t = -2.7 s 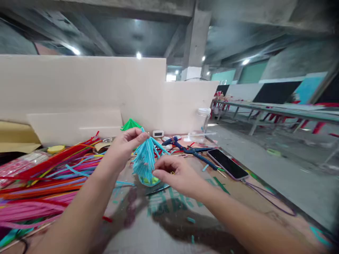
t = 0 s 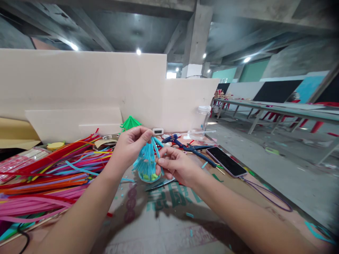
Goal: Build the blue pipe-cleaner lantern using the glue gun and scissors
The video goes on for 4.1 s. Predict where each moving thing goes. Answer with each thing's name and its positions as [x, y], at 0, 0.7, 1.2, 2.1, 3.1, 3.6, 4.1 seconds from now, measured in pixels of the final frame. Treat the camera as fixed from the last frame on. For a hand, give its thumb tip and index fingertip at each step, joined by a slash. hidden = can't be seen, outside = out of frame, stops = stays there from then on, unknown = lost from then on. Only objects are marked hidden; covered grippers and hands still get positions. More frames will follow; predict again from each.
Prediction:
short blue pipe-cleaner piece: [156, 150] [149, 148] [157, 156] [155, 142] [162, 155] [158, 153] [167, 150]
left hand: [154, 131]/[153, 138] [143, 126]/[143, 132] [157, 135]/[156, 140] [145, 127]/[145, 131] [146, 130]/[145, 127] [152, 141]/[152, 133] [152, 140]/[153, 134]
right hand: [158, 161]/[160, 159] [153, 177]/[155, 176] [155, 160]/[154, 164] [159, 152]/[162, 156] [160, 157]/[166, 167] [159, 162]/[166, 172] [167, 152]/[173, 163]

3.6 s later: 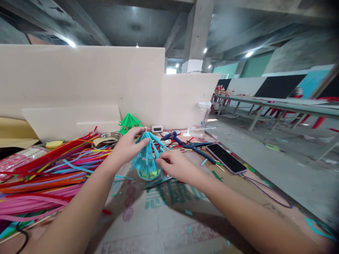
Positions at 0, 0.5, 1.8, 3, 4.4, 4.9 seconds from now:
blue pipe-cleaner lantern: [148, 157] [149, 158] [139, 156] stops
short blue pipe-cleaner piece: [156, 151] [165, 147] [160, 163] stops
left hand: [150, 138]/[149, 130] [150, 137]/[150, 132] [140, 132]/[143, 131] [140, 131]/[139, 133] stops
right hand: [157, 160]/[164, 170] [164, 150]/[171, 161] unknown

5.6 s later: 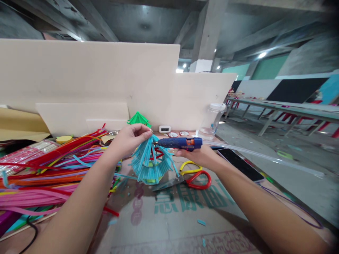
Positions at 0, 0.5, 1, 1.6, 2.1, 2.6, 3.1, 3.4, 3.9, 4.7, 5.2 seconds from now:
dark blue glue gun: [182, 144] [181, 145] [181, 146] [181, 145] [180, 146] [180, 146] [180, 149] [181, 148] [180, 152] [178, 152] [176, 155]
right hand: [174, 152]/[169, 144] [175, 155]/[174, 154] [177, 154]/[173, 153] [177, 153]/[178, 155] [175, 153]/[170, 145] [174, 154]/[173, 149] [173, 161]/[176, 151] [172, 158]/[176, 148] [175, 164]/[176, 155] [173, 164]/[175, 151] [173, 168]/[174, 154]

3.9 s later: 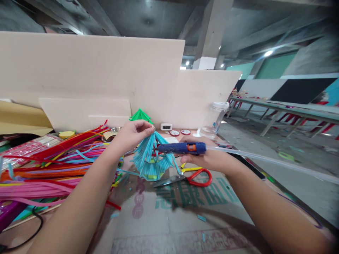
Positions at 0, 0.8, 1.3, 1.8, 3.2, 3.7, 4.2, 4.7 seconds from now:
dark blue glue gun: [183, 149] [181, 150] [179, 152] [178, 154] [180, 151] stops
right hand: [178, 161]/[179, 152] [176, 161]/[177, 149] [175, 165]/[176, 151] [174, 169]/[174, 153] [175, 164]/[177, 151] [174, 165]/[176, 151] [176, 167]/[177, 153] [176, 165]/[177, 153]

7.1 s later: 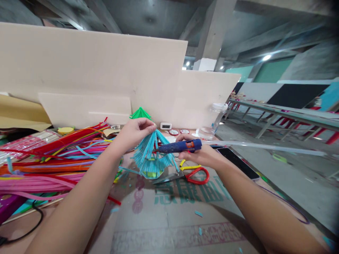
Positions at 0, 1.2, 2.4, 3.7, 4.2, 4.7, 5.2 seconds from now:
blue pipe-cleaner lantern: [153, 155] [153, 155] [152, 150] [153, 150] [157, 147] stops
dark blue glue gun: [181, 147] [182, 147] [179, 135] [182, 134] stops
short blue pipe-cleaner piece: [175, 164] [175, 164] [175, 164] [176, 137] [163, 146] stops
right hand: [176, 157]/[178, 146] [177, 157]/[179, 148] [179, 141]/[182, 138] [175, 143]/[174, 139] [170, 157]/[174, 164] [169, 160]/[174, 166] [168, 159]/[172, 165]

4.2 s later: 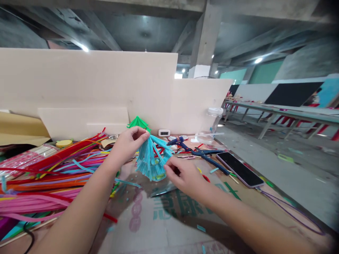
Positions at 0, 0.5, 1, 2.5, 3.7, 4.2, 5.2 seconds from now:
right hand: [167, 167]/[171, 175] [166, 171]/[171, 177] [165, 169]/[169, 176] [163, 167]/[165, 174] [159, 165]/[160, 174] [157, 166]/[159, 174] [178, 147]/[175, 145]

